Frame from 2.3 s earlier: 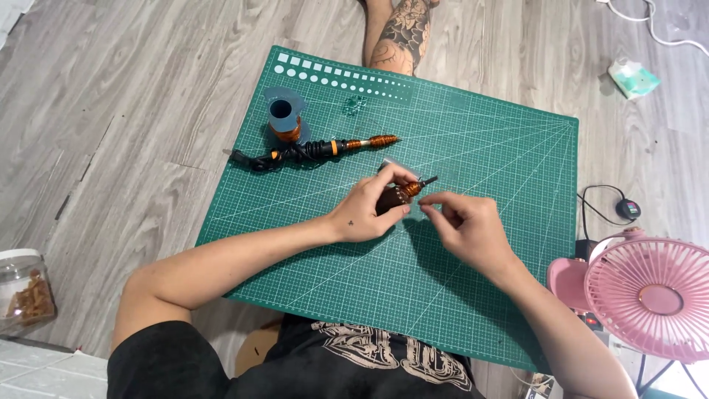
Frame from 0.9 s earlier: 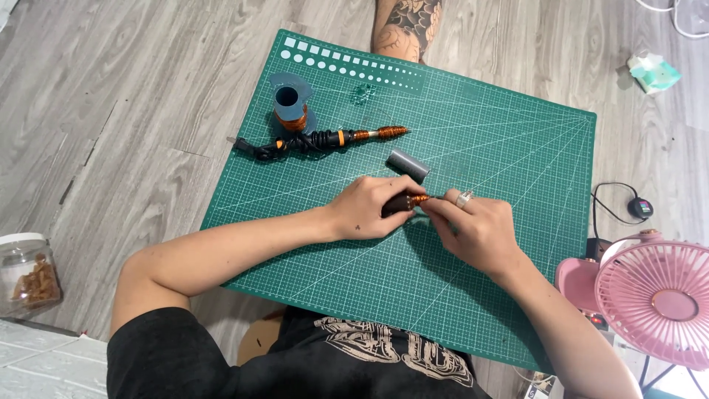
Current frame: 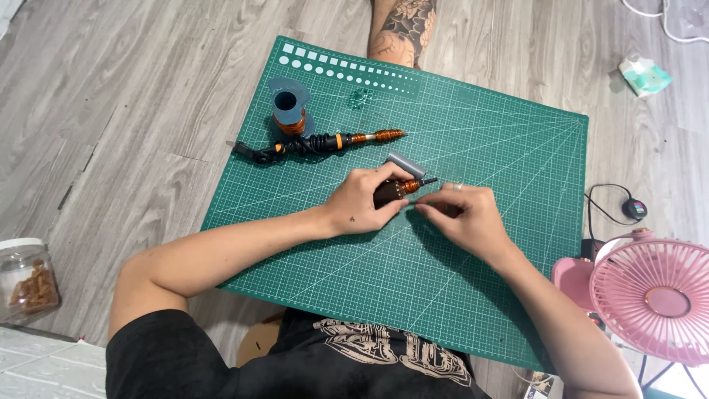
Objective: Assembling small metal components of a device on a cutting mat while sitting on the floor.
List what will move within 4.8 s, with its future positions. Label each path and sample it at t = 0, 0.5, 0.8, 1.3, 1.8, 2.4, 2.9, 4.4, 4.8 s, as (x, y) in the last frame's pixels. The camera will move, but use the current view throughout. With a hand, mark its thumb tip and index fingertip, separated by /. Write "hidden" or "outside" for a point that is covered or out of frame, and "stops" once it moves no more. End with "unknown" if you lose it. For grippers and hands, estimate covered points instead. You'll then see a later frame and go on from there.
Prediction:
copper-wound motor armature: (389, 193) (390, 212) (393, 217) (391, 205) (390, 214) (390, 202) (390, 211) (389, 219) (387, 194)
left hand: (406, 202)/(412, 180) (403, 218)/(409, 202) (404, 218)/(420, 208) (401, 209)/(413, 194) (401, 217)/(413, 205) (403, 203)/(416, 185) (400, 212)/(416, 202) (404, 221)/(419, 213) (406, 197)/(415, 179)

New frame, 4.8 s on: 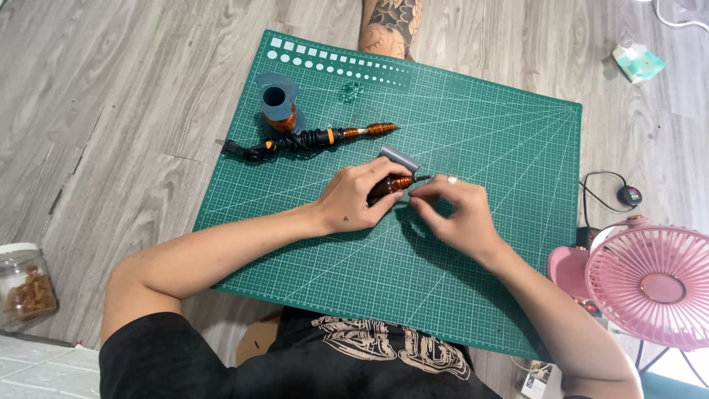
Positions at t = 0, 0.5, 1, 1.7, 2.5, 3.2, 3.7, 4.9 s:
copper-wound motor armature: (381, 190) (381, 197) (376, 193) (380, 210) (385, 225) (382, 194) (373, 176) (347, 143)
left hand: (400, 192)/(409, 174) (401, 195)/(405, 180) (401, 194)/(403, 177) (402, 215)/(404, 201) (405, 232)/(401, 216) (402, 199)/(408, 188) (379, 165)/(391, 159) (336, 111)/(341, 109)
right hand: (413, 200)/(412, 197) (414, 197)/(411, 194) (428, 186)/(435, 197) (423, 186)/(429, 197) (414, 199)/(417, 199) (414, 217)/(405, 199) (392, 229)/(392, 224) (384, 254)/(390, 244)

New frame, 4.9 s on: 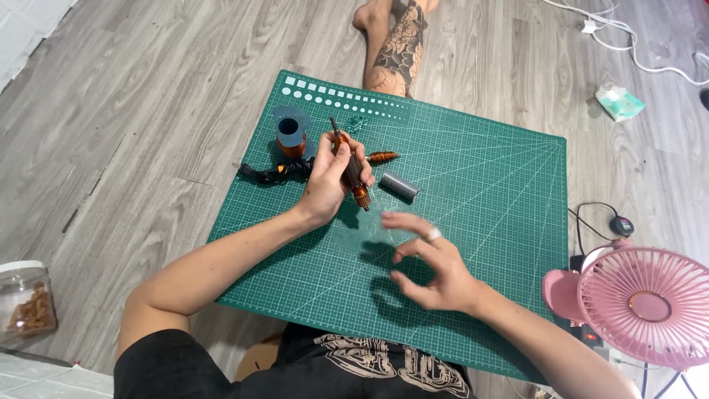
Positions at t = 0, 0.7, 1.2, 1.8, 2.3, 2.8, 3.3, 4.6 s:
copper-wound motor armature: (351, 170) (348, 165) (353, 168) (346, 163) (355, 164) (378, 195) (387, 214) (390, 233)
left hand: (342, 141)/(347, 139) (337, 136)/(341, 134) (350, 147)/(353, 142) (331, 133)/(335, 133) (363, 149)/(364, 147) (400, 202)/(400, 180) (408, 227)/(412, 206) (407, 240)/(413, 224)
right hand: (386, 272)/(391, 262) (402, 244)/(407, 247) (429, 234)/(429, 236) (390, 274)/(383, 265) (483, 194)/(486, 203) (472, 201)/(487, 198) (416, 223)/(411, 208) (426, 217)/(423, 213)

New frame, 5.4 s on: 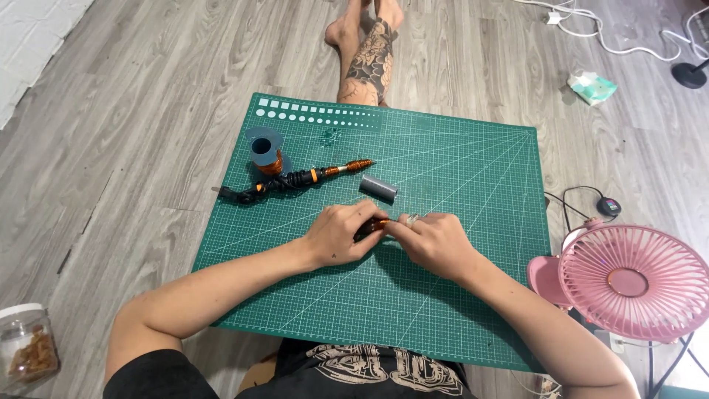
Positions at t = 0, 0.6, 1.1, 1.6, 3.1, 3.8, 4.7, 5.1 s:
copper-wound motor armature: (364, 229) (369, 234) (368, 241) (360, 217) (361, 224) (366, 236) (358, 214) (365, 234)
left hand: (383, 230)/(382, 216) (385, 239)/(382, 225) (387, 244)/(387, 229) (381, 219)/(378, 205) (381, 227)/(380, 213) (383, 239)/(382, 227) (374, 217)/(376, 201) (378, 234)/(378, 222)
right hand: (398, 217)/(384, 223) (397, 214)/(397, 215) (398, 218)/(397, 216) (393, 228)/(390, 226) (396, 228)/(394, 221) (393, 222)/(395, 219) (389, 226)/(384, 227) (389, 224)/(389, 221)

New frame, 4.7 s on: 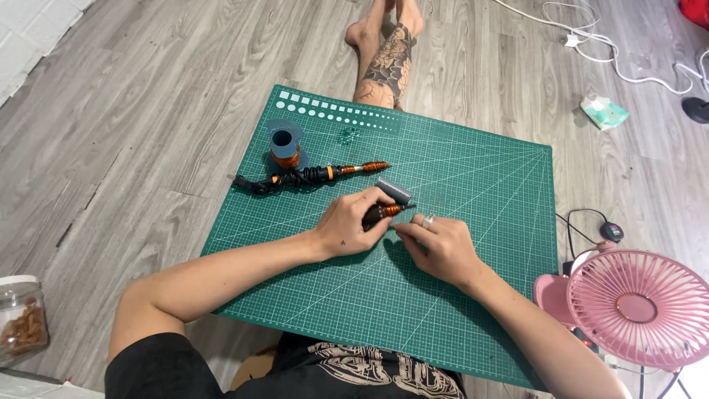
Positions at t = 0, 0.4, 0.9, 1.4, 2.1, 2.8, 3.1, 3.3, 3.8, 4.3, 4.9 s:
copper-wound motor armature: (373, 215) (377, 235) (379, 238) (379, 239) (374, 219) (369, 211) (373, 221) (373, 224) (369, 221) stops
left hand: (390, 219)/(393, 204) (391, 236)/(392, 225) (392, 241)/(390, 230) (393, 243)/(393, 231) (393, 222)/(394, 208) (389, 211)/(394, 196) (392, 220)/(397, 205) (393, 222)/(396, 210) stops
right hand: (404, 229)/(399, 230) (404, 228)/(404, 225) (406, 222)/(407, 219) (404, 225)/(405, 221) (401, 227)/(398, 220) (397, 235)/(393, 226) (400, 230)/(394, 227) (406, 224)/(399, 222) (416, 214)/(418, 205) (408, 218)/(411, 211) (415, 213)/(407, 210)

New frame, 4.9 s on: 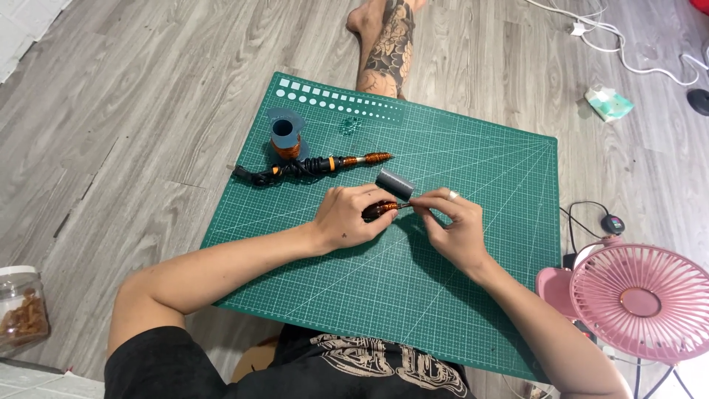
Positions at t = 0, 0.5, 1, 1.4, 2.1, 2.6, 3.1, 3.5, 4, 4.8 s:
copper-wound motor armature: (371, 211) (374, 224) (377, 230) (377, 237) (369, 207) (368, 208) (359, 193) (355, 188) (348, 183) (350, 184)
left hand: (395, 209)/(394, 203) (397, 230)/(402, 214) (400, 229)/(414, 229) (398, 235)/(404, 241) (371, 176)/(378, 184) (363, 178)/(369, 183) (346, 158)/(351, 167) (340, 152)/(344, 163) (334, 144)/(339, 154) (332, 147)/(336, 158)
right hand: (418, 206)/(411, 203) (408, 222)/(400, 216) (402, 236)/(403, 234) (410, 239)/(406, 242) (389, 276)/(363, 241) (377, 270)/(368, 247) (393, 248)/(400, 254) (384, 273)/(381, 266) (410, 267)/(404, 267) (390, 283)/(380, 269)

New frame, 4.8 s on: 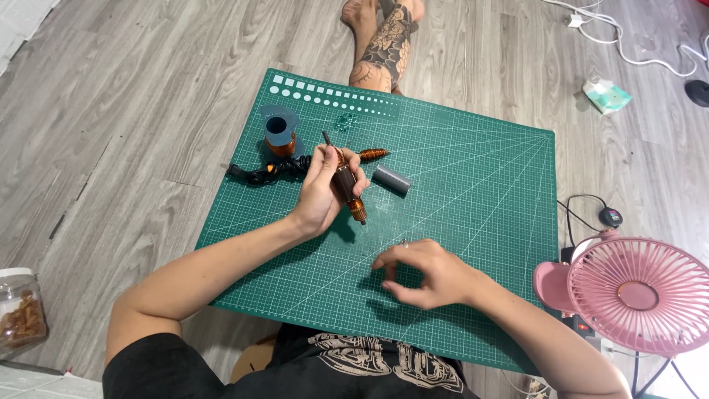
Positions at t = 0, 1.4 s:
copper-wound motor armature: (346, 183) (370, 208)
left hand: (326, 146)/(331, 157) (389, 206)/(385, 194)
right hand: (386, 282)/(376, 268) (439, 204)/(449, 192)

